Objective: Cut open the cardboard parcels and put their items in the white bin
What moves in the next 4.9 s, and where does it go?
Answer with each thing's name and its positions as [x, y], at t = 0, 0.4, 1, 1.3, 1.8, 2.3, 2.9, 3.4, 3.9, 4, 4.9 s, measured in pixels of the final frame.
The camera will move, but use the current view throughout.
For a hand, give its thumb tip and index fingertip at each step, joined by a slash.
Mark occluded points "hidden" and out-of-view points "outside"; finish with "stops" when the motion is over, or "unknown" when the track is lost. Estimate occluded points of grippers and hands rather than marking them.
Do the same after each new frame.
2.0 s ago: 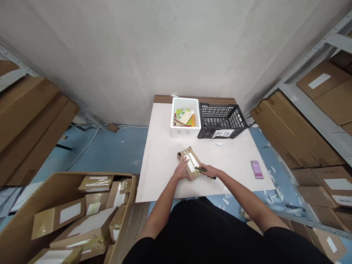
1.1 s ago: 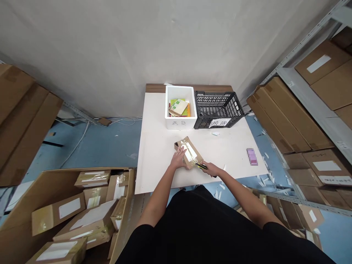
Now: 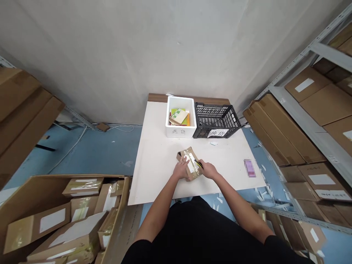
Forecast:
small taped cardboard parcel: [190, 163] [188, 164] [190, 165] [191, 165] [194, 164] [194, 166] [195, 168] [196, 167] [196, 169] [195, 170] [204, 168]
black and yellow utility knife: [200, 166] [199, 165] [196, 165] [201, 171] [213, 164] [210, 163] [209, 162] [210, 160] [209, 158] [209, 157] [205, 157]
left hand: [190, 181]/[190, 160] [190, 181]/[190, 161] [192, 182]/[190, 161] [193, 183]/[191, 161] [197, 181]/[199, 165] [199, 181]/[197, 168] [201, 184]/[198, 170] [201, 179]/[199, 168] [200, 178]/[199, 167] [197, 178]/[198, 168] [204, 170]/[196, 162]
right hand: [200, 169]/[198, 163] [190, 161]/[189, 154] [196, 167]/[194, 161] [201, 174]/[198, 168] [207, 168]/[213, 165] [203, 168]/[209, 163] [204, 168]/[209, 164] [205, 166]/[210, 161] [206, 163]/[209, 159] [208, 159]/[207, 157] [206, 159]/[204, 156]

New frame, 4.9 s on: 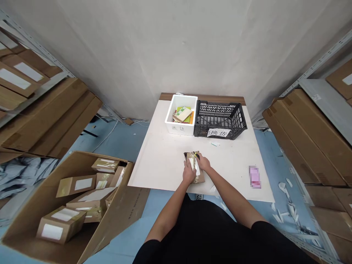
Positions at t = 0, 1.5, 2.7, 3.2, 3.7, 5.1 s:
left hand: [195, 169]/[188, 159] [194, 166]/[189, 158] [195, 164]/[191, 159] stops

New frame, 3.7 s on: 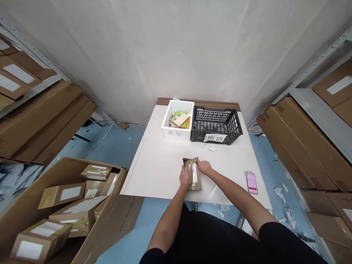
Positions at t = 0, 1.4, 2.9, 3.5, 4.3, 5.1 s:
small taped cardboard parcel: [193, 174] [195, 174] [194, 167] [194, 168] [200, 171] [196, 167]
black and yellow utility knife: hidden [199, 161] [211, 175] [214, 175] [219, 178] [218, 174]
left hand: [190, 168]/[188, 164] [190, 169]/[191, 164] [197, 182]/[200, 171] [197, 183]/[201, 172] [201, 186]/[205, 171] [205, 179]/[204, 170]

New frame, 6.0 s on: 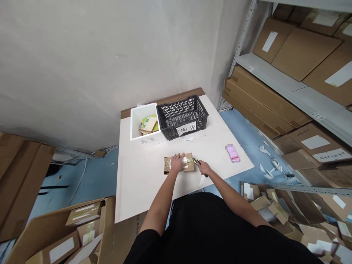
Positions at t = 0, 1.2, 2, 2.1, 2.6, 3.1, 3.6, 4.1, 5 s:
small taped cardboard parcel: [179, 163] [179, 168] [182, 172] [182, 171] [180, 167] [181, 166] [167, 166] [168, 166] [149, 171]
black and yellow utility knife: [199, 164] [213, 163] stops
clear plastic bag: hidden hidden hidden hidden [184, 168] [184, 168] [184, 168] [171, 169] [175, 162]
left hand: [187, 163]/[184, 154] [184, 164]/[179, 158] [177, 160]/[177, 164] [176, 164]/[176, 165] [170, 167]/[168, 165] [180, 173]/[180, 166] [166, 177]/[164, 167] [166, 178]/[165, 168] [144, 180]/[138, 172]
right hand: [196, 162]/[197, 165] [190, 166]/[190, 160] [190, 164]/[188, 158] [191, 158]/[193, 152] [188, 165]/[189, 153] [190, 168]/[188, 159] [173, 163]/[169, 156] [169, 171]/[167, 163] [177, 158]/[174, 149]

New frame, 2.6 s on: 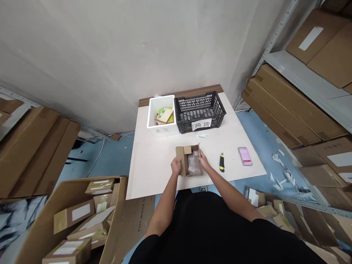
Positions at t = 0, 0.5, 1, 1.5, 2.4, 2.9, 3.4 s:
small taped cardboard parcel: [189, 161] [190, 160] [176, 158] [177, 158] [159, 159] stops
clear plastic bag: [194, 163] [194, 163] [194, 163] [180, 162] [185, 155] [187, 154] [189, 154]
left hand: [180, 159]/[179, 157] [189, 167]/[190, 160] [175, 167]/[174, 158] [175, 169]/[175, 159] [154, 166]/[150, 158] [179, 162]/[181, 156] [194, 164]/[194, 157]
right hand: [198, 160]/[200, 149] [199, 163]/[198, 155] [183, 156]/[181, 149] [177, 163]/[176, 155] [188, 152]/[186, 142] [192, 166]/[190, 158] [206, 164]/[210, 156]

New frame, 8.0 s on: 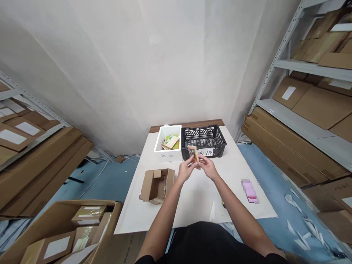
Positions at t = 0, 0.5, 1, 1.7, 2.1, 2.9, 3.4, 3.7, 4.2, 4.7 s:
small taped cardboard parcel: [158, 186] [158, 186] [158, 186] [158, 186] [158, 186] [159, 189] [162, 192] [171, 181] [227, 183] outside
clear plastic bag: hidden hidden hidden [195, 178] [200, 181] [162, 172] [159, 192] [170, 183] [228, 186] outside
flat peach-pink square packet: [195, 154] [184, 155] [180, 151] [177, 146] [177, 146] [177, 146] [177, 146] [177, 146] [177, 146] hidden
left hand: [195, 162]/[192, 155] [176, 157]/[176, 151] unknown
right hand: [198, 163]/[197, 156] [187, 157]/[188, 153] [178, 140]/[179, 138] [209, 184]/[209, 180] [205, 189]/[205, 187] [163, 179]/[162, 178] [161, 202]/[161, 196] [174, 201]/[173, 196] [235, 213]/[232, 206] outside

